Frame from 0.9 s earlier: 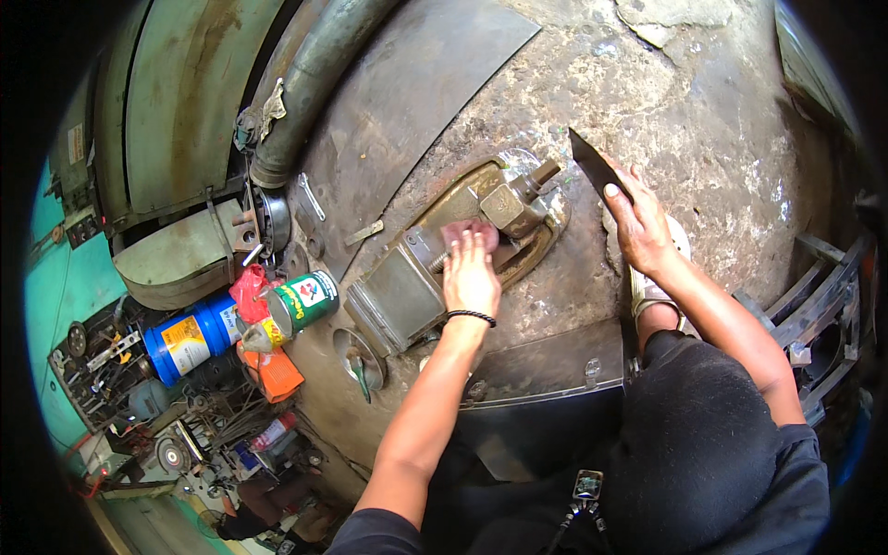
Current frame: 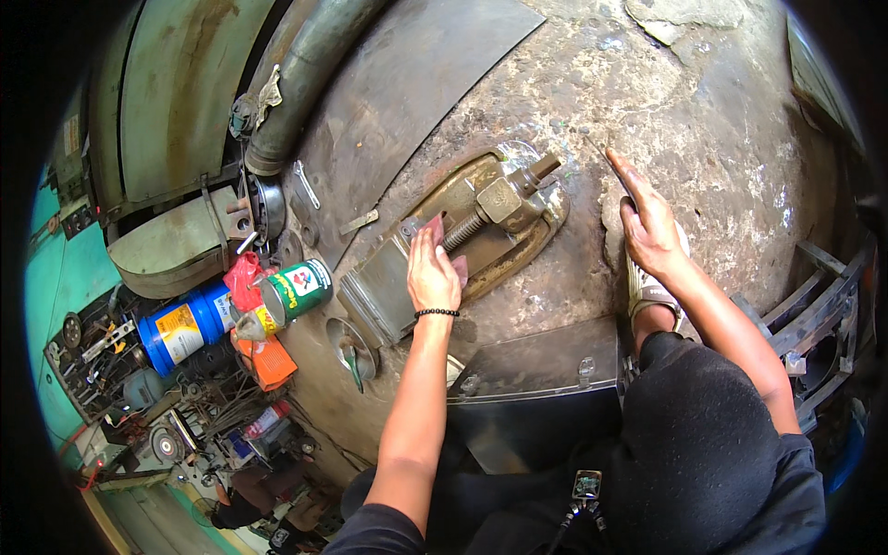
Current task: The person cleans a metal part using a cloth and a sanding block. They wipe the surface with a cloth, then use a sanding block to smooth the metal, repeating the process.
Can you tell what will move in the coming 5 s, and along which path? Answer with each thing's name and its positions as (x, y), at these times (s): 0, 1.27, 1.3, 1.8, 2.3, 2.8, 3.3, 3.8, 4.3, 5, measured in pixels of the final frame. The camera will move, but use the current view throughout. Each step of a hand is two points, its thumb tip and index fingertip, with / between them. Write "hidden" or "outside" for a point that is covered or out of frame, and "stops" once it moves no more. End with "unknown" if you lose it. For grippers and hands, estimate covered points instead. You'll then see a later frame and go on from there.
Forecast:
pinkish-red cloth: (436, 239) (472, 215) stops
dark flat sanding block: (617, 175) (528, 181) (533, 184) (535, 177) (526, 176) (529, 176) (527, 175) (528, 178) (527, 180) (601, 141)
left hand: (444, 247)/(432, 230) (465, 215)/(465, 225) stops
right hand: (626, 208)/(609, 156) (546, 183)/(524, 165) (547, 181)/(526, 164) (568, 179)/(536, 164) (551, 179)/(523, 162) (557, 180)/(526, 163) (549, 177)/(525, 160) (549, 182)/(528, 162) (546, 183)/(523, 161) (622, 149)/(584, 121)

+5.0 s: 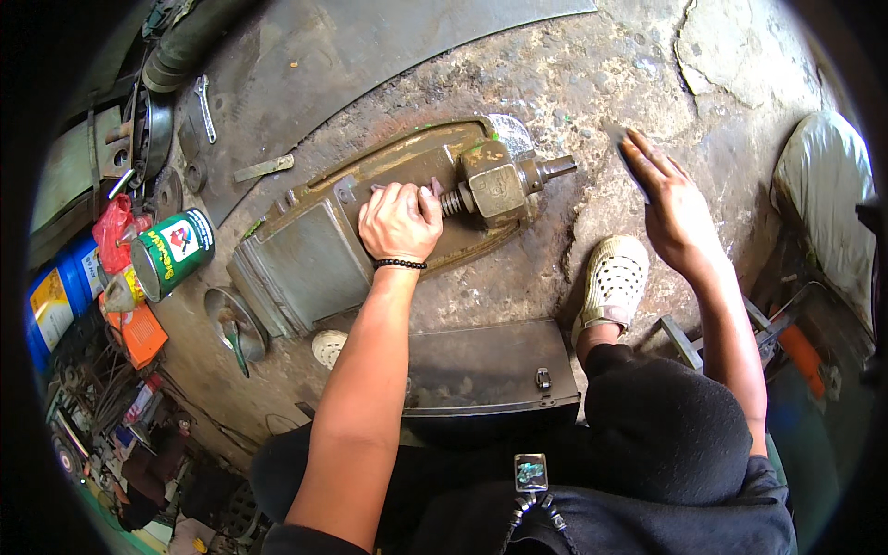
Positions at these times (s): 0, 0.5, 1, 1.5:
dark flat sanding block: (631, 168) (602, 167) (574, 168) (547, 169)
left hand: (424, 189)/(415, 200) (447, 184)/(438, 194) (466, 177)/(454, 184) (425, 188)/(415, 199)
right hand: (650, 186)/(620, 140) (567, 207)/(545, 155) (586, 159)/(545, 136) (583, 169)/(541, 155)

